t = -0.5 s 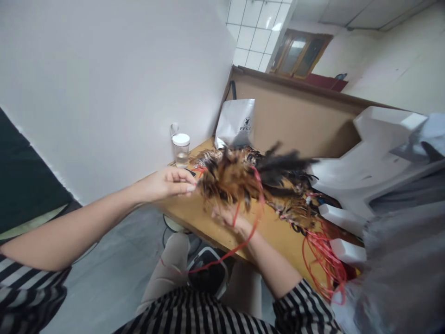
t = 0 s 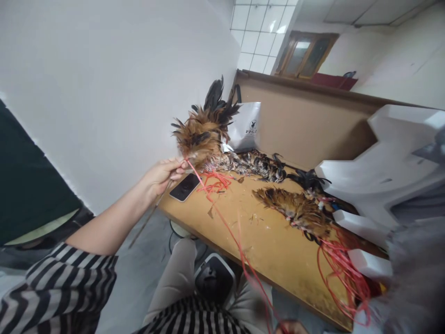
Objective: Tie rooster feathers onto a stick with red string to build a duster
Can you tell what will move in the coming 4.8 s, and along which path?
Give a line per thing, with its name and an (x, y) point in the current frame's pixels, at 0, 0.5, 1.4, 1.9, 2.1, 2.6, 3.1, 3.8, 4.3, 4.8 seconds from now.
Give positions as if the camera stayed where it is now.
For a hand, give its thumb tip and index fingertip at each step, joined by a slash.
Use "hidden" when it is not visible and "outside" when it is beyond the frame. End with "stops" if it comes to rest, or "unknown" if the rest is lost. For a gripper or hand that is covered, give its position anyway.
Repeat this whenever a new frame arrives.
feather duster on a stick: (198, 139) (224, 170) (241, 198) (251, 200) (254, 200) (255, 196) (261, 192) (266, 188) (263, 190) (255, 189)
long red binding string: (236, 243) (231, 249) (239, 252) (242, 256) (242, 257) (247, 258) (258, 259) (267, 249) (270, 251) (277, 238)
left hand: (186, 163)/(184, 165) (216, 189)/(214, 190) (235, 218)/(232, 218) (237, 218)/(240, 211) (240, 221)/(243, 214) (247, 224)/(247, 215) (250, 221)/(247, 207) (264, 208)/(261, 209) (259, 207)/(256, 208) (250, 205)/(250, 204)

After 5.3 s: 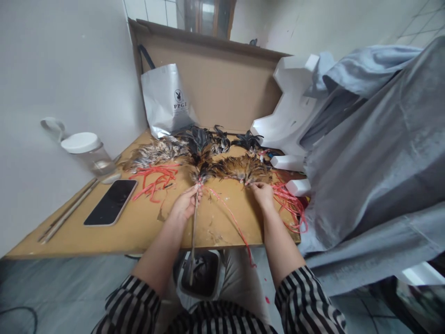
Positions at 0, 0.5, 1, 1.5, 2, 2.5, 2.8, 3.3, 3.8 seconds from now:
small brown feather tuft: (248, 173) (245, 173) (208, 174) (195, 178) (197, 175) (219, 168) (205, 174) (203, 174) (199, 175)
right hand: (251, 185)/(250, 188) (245, 178)/(248, 183) (208, 181)/(214, 185) (199, 186)/(203, 184) (198, 189)/(202, 187) (216, 176)/(224, 179) (206, 182)/(217, 184) (204, 181)/(214, 185) (202, 189)/(203, 193)

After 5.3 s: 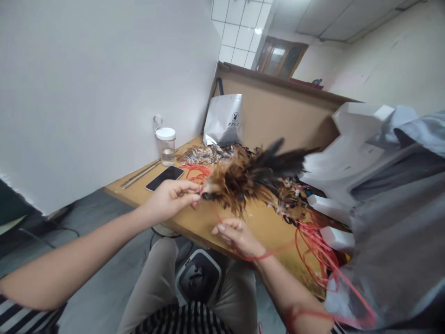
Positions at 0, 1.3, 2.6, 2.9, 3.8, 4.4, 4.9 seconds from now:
feather duster on a stick: (233, 179) (241, 174) (246, 175) (247, 174) (242, 174) (238, 176) (237, 177)
left hand: (200, 197)/(204, 193) (229, 196)/(227, 193) (234, 191)/(239, 187) (236, 191)/(239, 187) (237, 188)/(240, 190) (235, 188)/(236, 191) (235, 190)/(234, 193)

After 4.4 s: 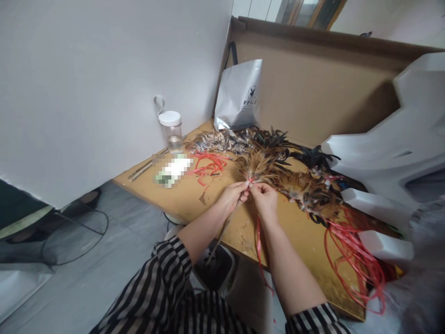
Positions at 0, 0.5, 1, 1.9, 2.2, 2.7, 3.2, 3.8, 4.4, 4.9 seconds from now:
long red binding string: (259, 239) hidden hidden (285, 227) (271, 235) (271, 235) (271, 235) (270, 236) (272, 240) (269, 242)
small brown feather tuft: hidden hidden hidden hidden (313, 195) (313, 195) (314, 197) (283, 186) (250, 178) (255, 180)

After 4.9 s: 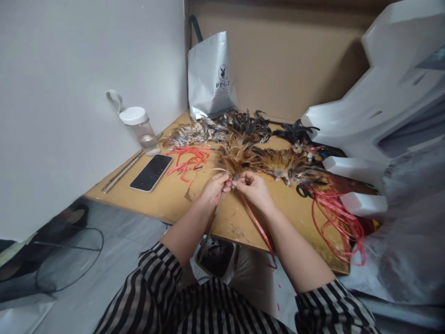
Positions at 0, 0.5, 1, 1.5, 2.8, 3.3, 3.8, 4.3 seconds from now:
feather duster on a stick: (235, 157) (234, 154) (242, 155) (244, 155) (262, 179) (263, 285) (229, 166) (235, 168)
long red binding string: (258, 225) (257, 220) (259, 226) (260, 224) (290, 248) (304, 332) (249, 299) (249, 299)
small brown feather tuft: (235, 167) (258, 160) (241, 163) (241, 163) hidden hidden hidden hidden
left hand: (233, 174)/(228, 178) (232, 170)/(232, 174) (237, 174)/(234, 176) (239, 174)/(238, 178) (222, 196)/(229, 191) (200, 257)/(227, 253) (208, 195)/(205, 188) (219, 191)/(217, 187)
right hand: (232, 183)/(238, 180) (255, 170)/(258, 173) (237, 175)/(241, 177) (237, 176)/(242, 177) (248, 188)/(246, 189) (225, 209)/(229, 207) (216, 224)/(207, 224) (219, 225)/(210, 225)

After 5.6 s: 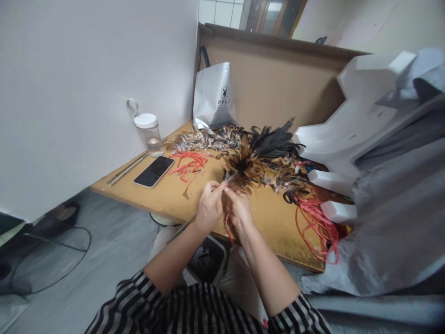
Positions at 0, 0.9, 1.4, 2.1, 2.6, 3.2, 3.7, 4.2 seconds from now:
feather duster on a stick: (241, 169) (237, 162) (238, 157) (229, 155) (229, 156) (229, 156) (236, 155) (237, 154)
long red binding string: hidden (244, 225) (251, 221) (251, 214) (253, 216) (249, 212) (250, 226) (250, 219)
small brown feather tuft: hidden hidden hidden (271, 173) (270, 174) (257, 167) (233, 163) (231, 165)
left hand: (221, 193)/(228, 183) (231, 187)/(231, 183) (233, 177)/(232, 178) (224, 173)/(228, 171) (225, 174)/(229, 172) (226, 173)/(228, 172) (233, 173)/(233, 176) (234, 174)/(233, 179)

